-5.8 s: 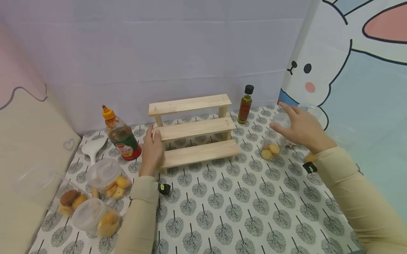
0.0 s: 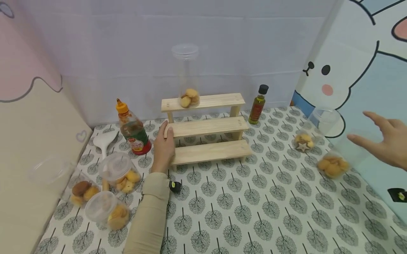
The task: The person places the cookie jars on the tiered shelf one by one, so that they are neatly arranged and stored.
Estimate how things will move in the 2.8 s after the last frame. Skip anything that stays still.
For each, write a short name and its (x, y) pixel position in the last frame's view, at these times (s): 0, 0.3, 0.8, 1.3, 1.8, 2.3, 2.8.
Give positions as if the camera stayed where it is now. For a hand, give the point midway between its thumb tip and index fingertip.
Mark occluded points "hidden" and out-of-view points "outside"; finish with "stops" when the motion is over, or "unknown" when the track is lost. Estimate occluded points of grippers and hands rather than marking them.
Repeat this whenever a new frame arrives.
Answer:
tall clear jar of golden cookies: (347, 153) (347, 153) (347, 153) (347, 154) (347, 154) (335, 148) (302, 108)
right hand: (361, 121) (359, 132) (355, 135) (354, 137) (353, 137) (339, 127) (307, 85)

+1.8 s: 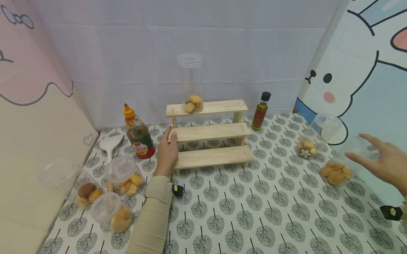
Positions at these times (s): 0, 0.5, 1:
tall clear jar of golden cookies: (349, 160) (337, 154) (303, 114)
right hand: (355, 143) (341, 133) (307, 92)

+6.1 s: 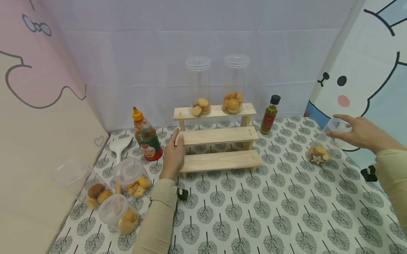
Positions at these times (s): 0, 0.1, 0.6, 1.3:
clear jar with star cookie: (328, 143) (328, 142) (329, 142) (324, 123)
right hand: (332, 123) (332, 123) (332, 123) (329, 100)

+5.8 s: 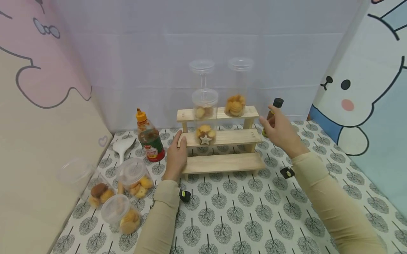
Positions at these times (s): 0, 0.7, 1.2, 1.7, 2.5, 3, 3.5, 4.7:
left hand: (181, 132) (182, 133) (182, 133) (182, 130) (124, 150) (80, 165) stops
right hand: (263, 110) (252, 127) (252, 128) unknown

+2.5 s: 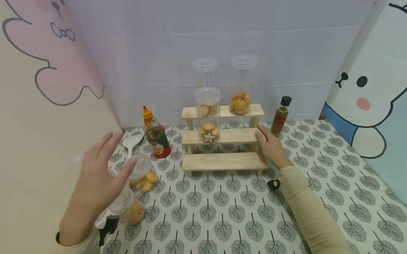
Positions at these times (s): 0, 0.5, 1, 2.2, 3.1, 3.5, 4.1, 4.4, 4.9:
clear jar with brown and yellow cookies: (99, 177) (99, 177) (99, 178) (98, 177) (124, 139) (194, 141) (242, 128) (248, 122) (246, 121)
left hand: (126, 146) (89, 159) (93, 160) (92, 159) (126, 128) (199, 132) (253, 115) (261, 105) (259, 101)

